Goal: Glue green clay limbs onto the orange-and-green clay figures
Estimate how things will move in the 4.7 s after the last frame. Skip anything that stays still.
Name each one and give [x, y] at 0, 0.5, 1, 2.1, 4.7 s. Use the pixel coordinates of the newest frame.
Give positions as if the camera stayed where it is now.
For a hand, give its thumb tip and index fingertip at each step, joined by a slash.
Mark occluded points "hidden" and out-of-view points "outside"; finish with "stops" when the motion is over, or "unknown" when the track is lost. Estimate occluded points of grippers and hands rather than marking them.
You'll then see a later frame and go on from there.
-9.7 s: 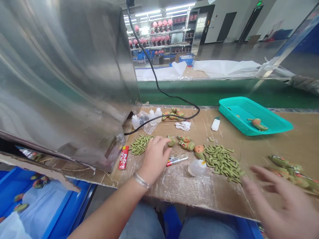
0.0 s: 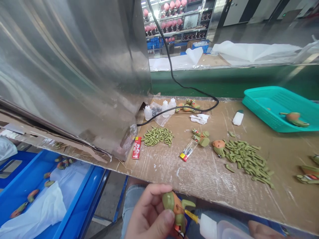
translucent glue bottle with yellow nozzle: hidden hidden [233, 188] [218, 160] [218, 160]
orange-and-green clay figure: [174, 210] [173, 209] [172, 201] [151, 193] [188, 218]
green clay limb: [188, 203] [185, 198] [182, 191] [159, 183] [198, 210]
left hand: [171, 212]/[170, 189] [170, 212]/[167, 188] [169, 199]/[167, 183] [147, 189]/[148, 177] [195, 217]/[187, 201]

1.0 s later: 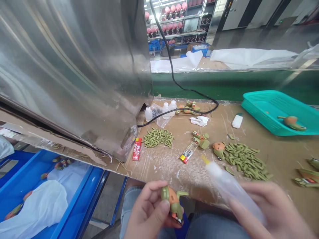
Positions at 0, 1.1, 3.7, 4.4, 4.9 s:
translucent glue bottle with yellow nozzle: [232, 190] [218, 162] stops
orange-and-green clay figure: [172, 202] [152, 195] [188, 220] outside outside
orange-and-green clay figure: [218, 150] [218, 150] [218, 150] [218, 150] [232, 148]
glue tube pack with red-yellow end: [188, 153] [188, 153] [188, 153] [186, 152] [184, 147]
green clay limb: [182, 193] [160, 185] [199, 212] hidden hidden
left hand: [169, 200]/[167, 185] [147, 190]/[148, 179] [196, 219]/[187, 203] [187, 164]/[194, 158] [187, 176]/[194, 163]
right hand: [227, 190]/[233, 182] [176, 161]/[172, 161] unknown

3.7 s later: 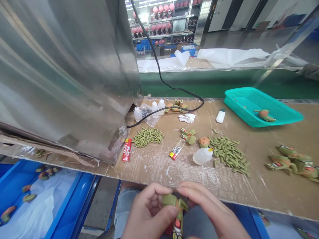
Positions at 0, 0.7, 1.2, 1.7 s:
orange-and-green clay figure: [175, 214] [309, 186] stops
orange-and-green clay figure: [204, 142] [204, 142] [215, 142] [191, 196]
glue tube pack with red-yellow end: [177, 149] [174, 149] [172, 144] [172, 144]
left hand: [180, 212]/[174, 198] [176, 160]/[182, 154] [175, 172]/[181, 159] [194, 209]/[190, 184]

